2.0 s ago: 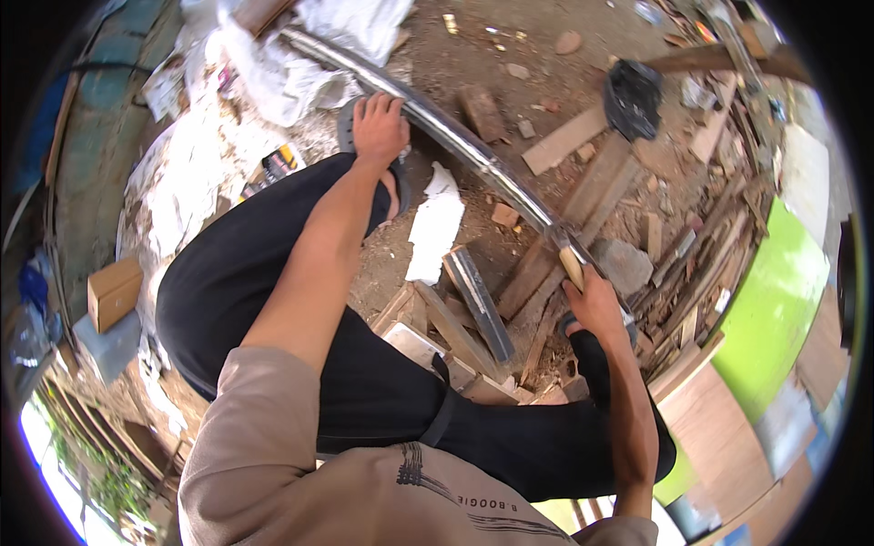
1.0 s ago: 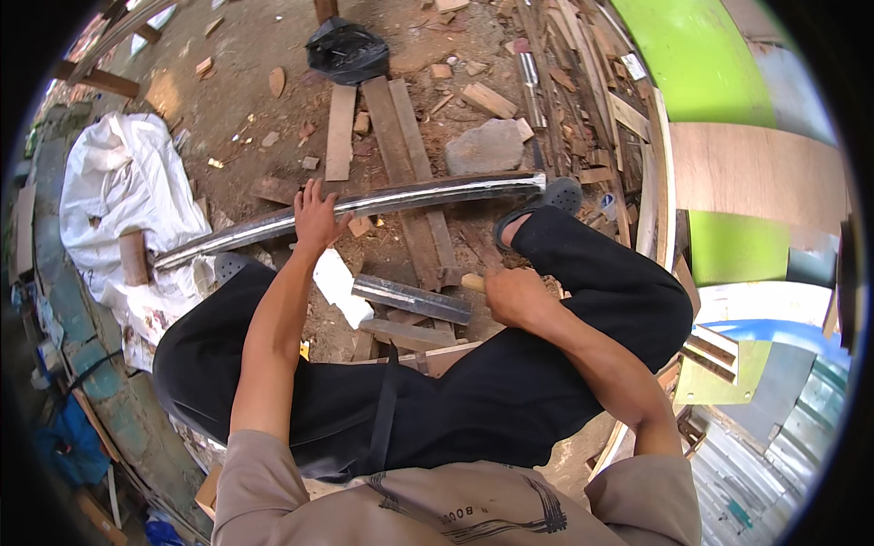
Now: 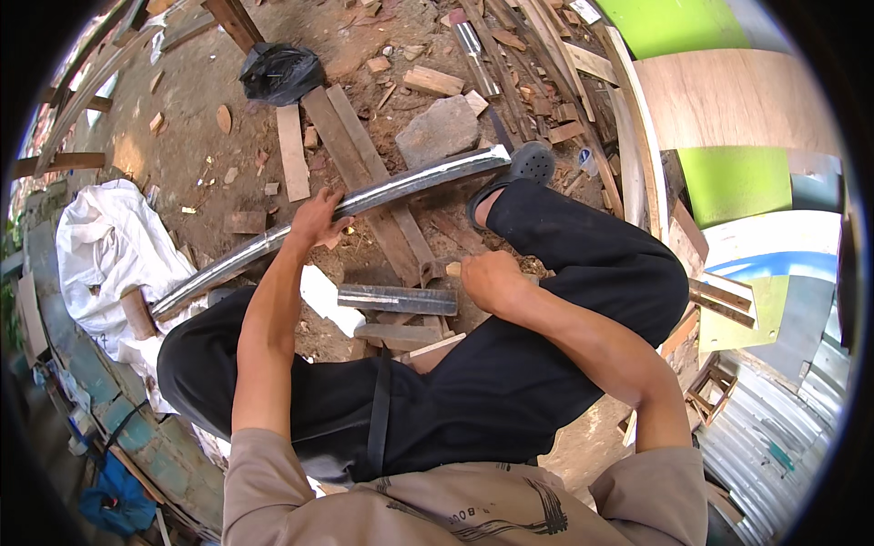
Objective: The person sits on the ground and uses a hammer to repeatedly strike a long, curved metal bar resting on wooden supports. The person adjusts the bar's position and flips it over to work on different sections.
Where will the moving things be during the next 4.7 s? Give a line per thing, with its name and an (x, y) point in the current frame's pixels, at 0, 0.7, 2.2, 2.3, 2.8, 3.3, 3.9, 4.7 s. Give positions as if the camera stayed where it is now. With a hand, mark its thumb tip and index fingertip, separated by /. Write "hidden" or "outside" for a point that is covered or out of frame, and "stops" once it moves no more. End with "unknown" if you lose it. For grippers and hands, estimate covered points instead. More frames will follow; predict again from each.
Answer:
long wooden beam with shiny metal strip: (335, 209) (322, 216) (301, 232) (297, 231) (285, 225) (285, 225) (285, 225) (281, 246)
left hand: (350, 220)/(341, 190) (351, 208)/(345, 198) (348, 196)/(344, 197) (346, 191)/(342, 193) (340, 113)/(350, 121) (366, 191)/(360, 191) (328, 141)/(340, 152) (252, 254)/(279, 271)

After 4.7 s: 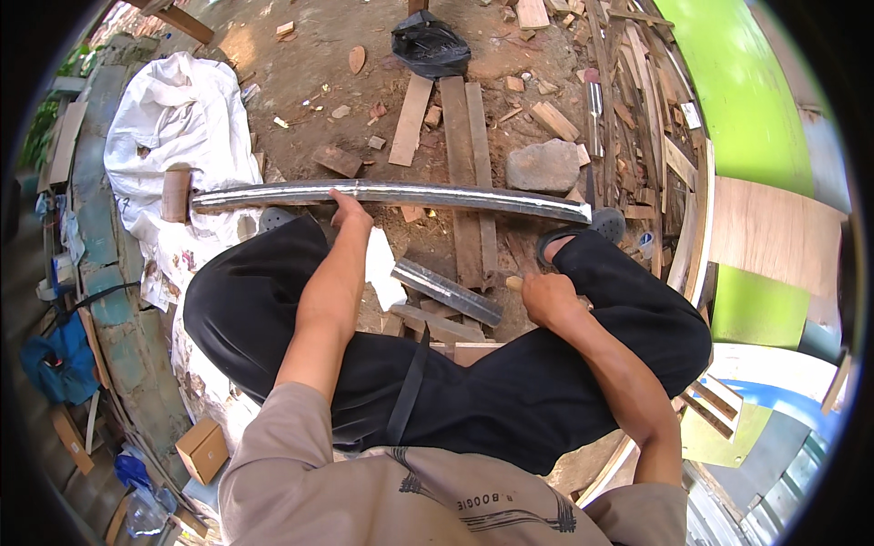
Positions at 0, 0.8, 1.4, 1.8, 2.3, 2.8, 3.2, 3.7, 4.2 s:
long wooden beam with shiny metal strip: (389, 194) (378, 192) (374, 192) (358, 184) (370, 146) (437, 187) (427, 190) (419, 187) (401, 179)
claw hammer with wooden handle: (513, 283) (515, 281) (515, 281) (523, 257) (544, 244) (547, 231) (534, 240) (491, 216) (462, 213)
left hand: (329, 192)/(342, 221) (350, 185)/(348, 197) (343, 184)/(344, 202) (345, 179)/(354, 182) (371, 145)/(388, 141) (441, 187)/(447, 190) (430, 199)/(405, 185) (415, 209)/(375, 181) (411, 211)/(376, 182)
right hand: (533, 295)/(534, 288) (536, 294)/(536, 286) (535, 295)/(539, 287) (533, 279)/(548, 262) (550, 263)/(564, 249) (552, 252)/(561, 237) (537, 257)/(541, 239) (491, 201)/(483, 202) (448, 220)/(458, 209)

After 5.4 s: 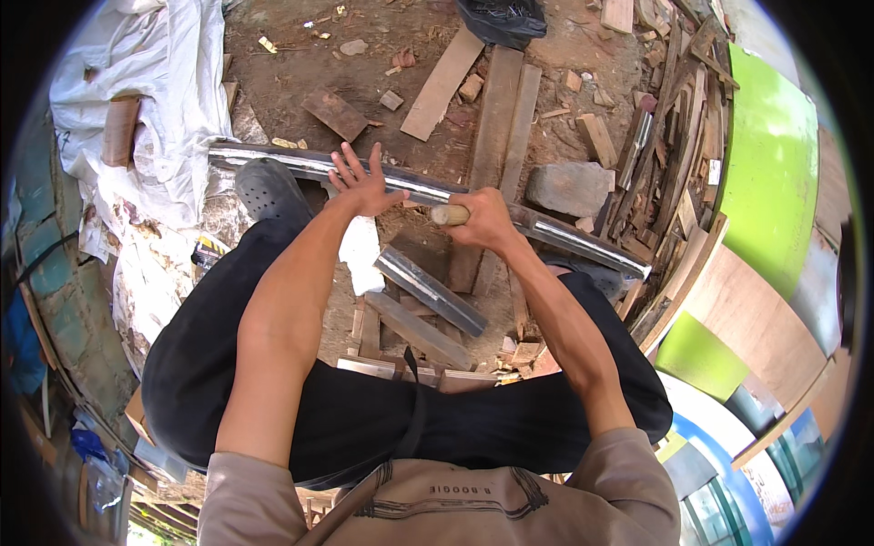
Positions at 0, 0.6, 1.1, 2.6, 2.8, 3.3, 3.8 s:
long wooden beam with shiny metal strip: (434, 192) (434, 194) (434, 195) hidden (442, 199) (463, 187) (463, 187)
claw hammer with wooden handle: (455, 214) (510, 221) (480, 210) (510, 223) (557, 242) (516, 272) (488, 286)
right hand: (442, 219)/(453, 213) (492, 219)/(503, 225) (458, 212)/(468, 212) (488, 228)/(495, 228) (599, 228)/(592, 244) (550, 242)/(547, 260) (515, 253)/(511, 269)

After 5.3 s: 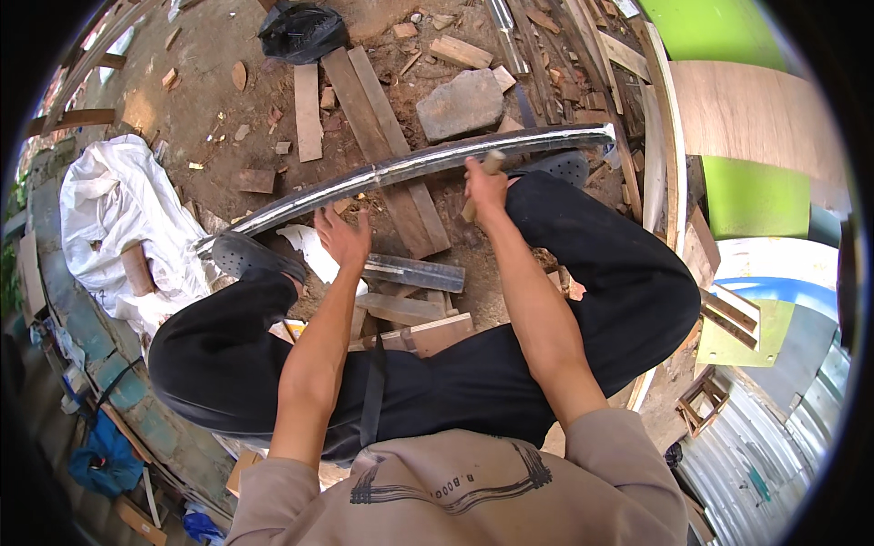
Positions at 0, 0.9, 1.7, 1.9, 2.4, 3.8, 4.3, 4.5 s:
claw hammer with wooden handle: (477, 195) (490, 163) (477, 158) (469, 170) (480, 168) (479, 173) (407, 205) (442, 199)
left hand: (365, 212)/(328, 204) (364, 189)/(316, 180) stops
right hand: (468, 160)/(469, 174) (521, 115)/(512, 132) (456, 154)/(471, 159) (455, 171)/(468, 170) (469, 177)/(474, 168) (467, 184)/(473, 176) (392, 202)/(404, 196) (414, 196)/(426, 195)

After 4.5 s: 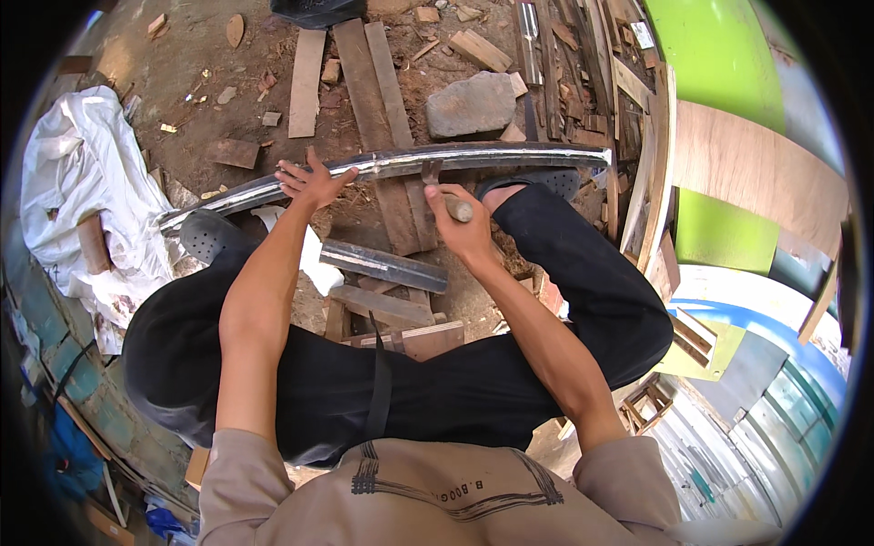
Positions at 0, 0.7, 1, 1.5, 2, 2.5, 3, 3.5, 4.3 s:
long wooden beam with shiny metal strip: (385, 164) (383, 162) (381, 163) (381, 164) (375, 165) (359, 161) stops
claw hammer with wooden handle: (452, 203) (433, 233) (461, 216) (506, 190) (490, 189) (473, 176) (467, 174) (460, 177) (452, 176)
left hand: (358, 172)/(306, 150) (367, 180)/(309, 148) (367, 183)/(309, 148) (362, 186)/(307, 149) (369, 180)/(308, 148) (309, 202)/(266, 182) (314, 196)/(281, 170) (273, 188)/(231, 192) (276, 203)/(245, 200)
right hand: (425, 197)/(434, 196) (422, 248)/(428, 257) (450, 228)/(462, 243) (490, 202)/(492, 216) (472, 206)/(473, 220) (449, 190)/(448, 202) (449, 192)/(460, 202) (447, 199)/(464, 199) (442, 198)/(459, 196)

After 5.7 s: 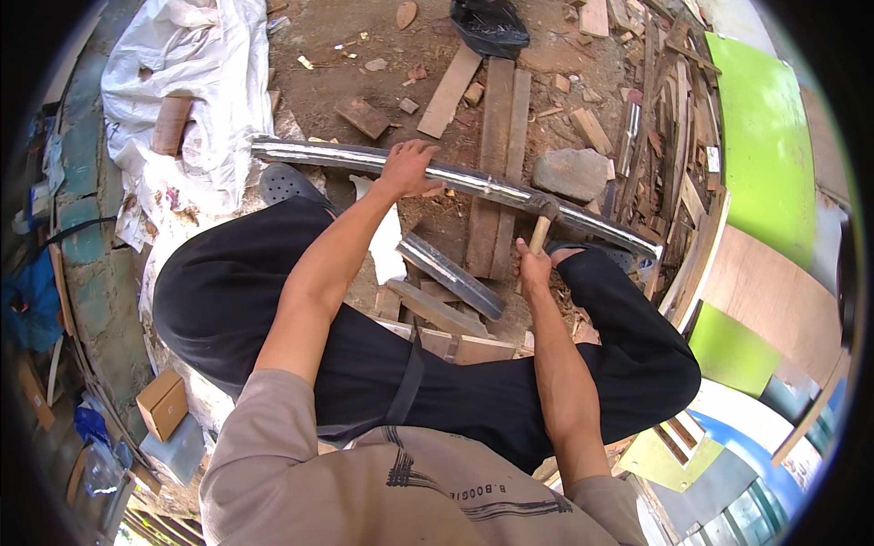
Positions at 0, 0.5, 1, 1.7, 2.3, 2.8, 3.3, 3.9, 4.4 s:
long wooden beam with shiny metal strip: (467, 180) (474, 184) (477, 181) (478, 189) (466, 188) (503, 182) (552, 206) (569, 214) (567, 220)
claw hammer with wooden handle: (539, 233) (604, 271) (601, 295) (576, 282) (578, 265) (628, 271) (661, 297) (647, 303) (656, 315)
left hand: (437, 181)/(434, 147) (460, 204)/(465, 162) (479, 187)/(461, 177) (492, 183)/(456, 197) (463, 210)/(444, 186) (462, 189)/(486, 147) (468, 196)/(537, 161) (492, 203)/(529, 159) (493, 216)/(498, 166)
right hand: (519, 239)/(520, 251) (605, 267)/(595, 277) (604, 294)/(592, 303) (572, 278)/(561, 290) (572, 261)/(558, 274) (609, 265)/(596, 275) (632, 289)/(625, 293) (623, 289)/(623, 292) (626, 301)/(627, 295)

